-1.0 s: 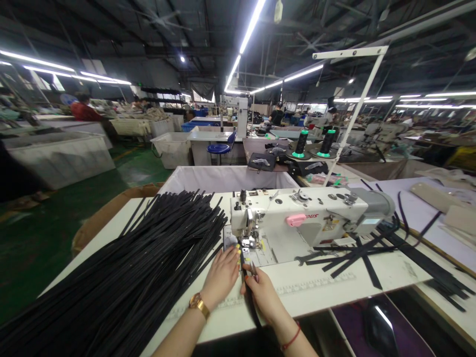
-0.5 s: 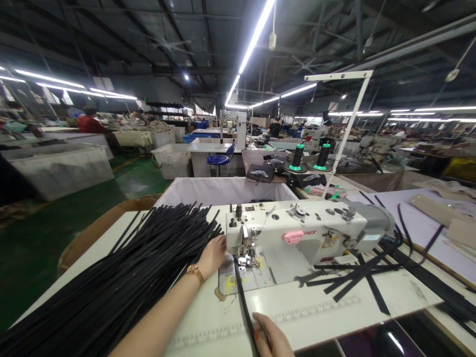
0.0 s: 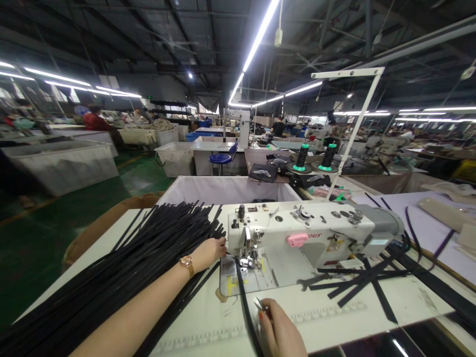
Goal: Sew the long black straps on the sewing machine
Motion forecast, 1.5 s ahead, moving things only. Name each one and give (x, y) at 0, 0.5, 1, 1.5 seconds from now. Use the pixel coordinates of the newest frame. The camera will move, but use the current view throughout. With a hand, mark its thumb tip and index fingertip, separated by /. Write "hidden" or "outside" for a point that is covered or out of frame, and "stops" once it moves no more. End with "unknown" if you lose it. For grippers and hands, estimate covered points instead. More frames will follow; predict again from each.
long black strap: (243, 297) (251, 329) stops
small metal thread snips: (259, 305) (234, 285) (234, 276) (234, 273)
right hand: (262, 309)/(259, 307) (230, 268)/(230, 273) (230, 261)/(229, 266) (230, 258)/(229, 263)

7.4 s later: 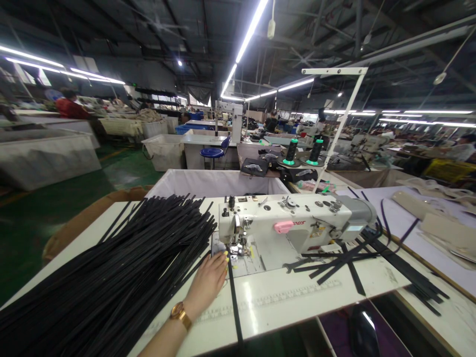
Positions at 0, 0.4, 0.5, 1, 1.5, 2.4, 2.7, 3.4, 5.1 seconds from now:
long black strap: (234, 296) (233, 297) (233, 297) (233, 298) (230, 278) (227, 255) (227, 255) (227, 253) (226, 250)
small metal thread snips: hidden hidden hidden (259, 323) (260, 298) stops
left hand: (225, 270)/(231, 260) (226, 270)/(231, 260) (226, 270)/(231, 260) (225, 270)/(231, 260) (225, 270)/(231, 260) (224, 270)/(230, 260) (224, 269)/(230, 259) (224, 269)/(230, 260) (223, 249)/(221, 250)

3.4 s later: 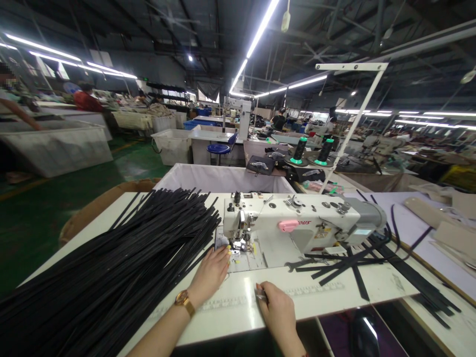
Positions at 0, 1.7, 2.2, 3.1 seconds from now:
left hand: (227, 263)/(233, 255) (227, 243)/(224, 244) (223, 250)/(225, 250) (229, 259)/(231, 263)

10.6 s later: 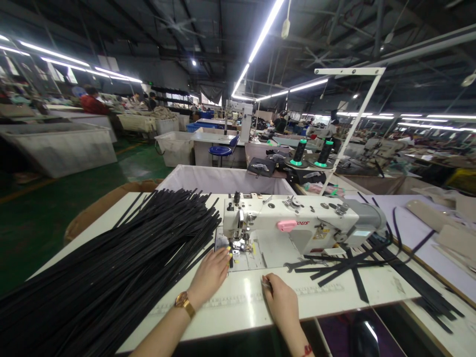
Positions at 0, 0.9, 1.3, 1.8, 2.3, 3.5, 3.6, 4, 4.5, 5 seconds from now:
long black strap: (231, 258) (230, 246) (230, 245) (230, 245) hidden hidden hidden hidden hidden hidden
long black strap: hidden hidden hidden hidden hidden (260, 300) (242, 327) (239, 323) (236, 318) (232, 280)
small metal thread snips: (266, 284) (266, 284) (266, 284) (266, 284) (273, 291) (285, 324) hidden hidden hidden hidden
left hand: (228, 265)/(234, 256) (227, 265)/(234, 256) (227, 264)/(233, 255) (227, 264)/(232, 255) (228, 270)/(231, 258) (237, 304)/(245, 286) unknown
right hand: (269, 281)/(267, 285) (269, 283)/(266, 285) (268, 282)/(266, 285) (268, 282)/(266, 285) (278, 292)/(275, 289) (286, 332)/(280, 314) (249, 348)/(249, 328) unknown

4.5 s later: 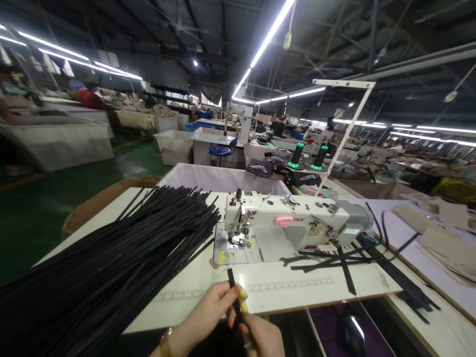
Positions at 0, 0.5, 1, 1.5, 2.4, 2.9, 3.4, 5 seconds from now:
long black strap: (236, 300) (231, 271) (230, 265) (231, 266) (231, 263) (233, 264) (232, 262) (236, 287)
small metal thread snips: hidden hidden hidden hidden (241, 262) hidden hidden (224, 243)
left hand: (241, 286)/(244, 300) (223, 255)/(230, 247) (224, 255)/(230, 247) (224, 256)/(231, 249) (224, 256)/(231, 248) (221, 229)/(227, 226) (223, 223)/(221, 226) (212, 239)/(211, 242)
right hand: (244, 330)/(234, 323) (235, 266)/(230, 259) (233, 260)/(228, 262) (235, 264)/(228, 262) (235, 263)/(232, 255) (238, 282)/(235, 276) unknown

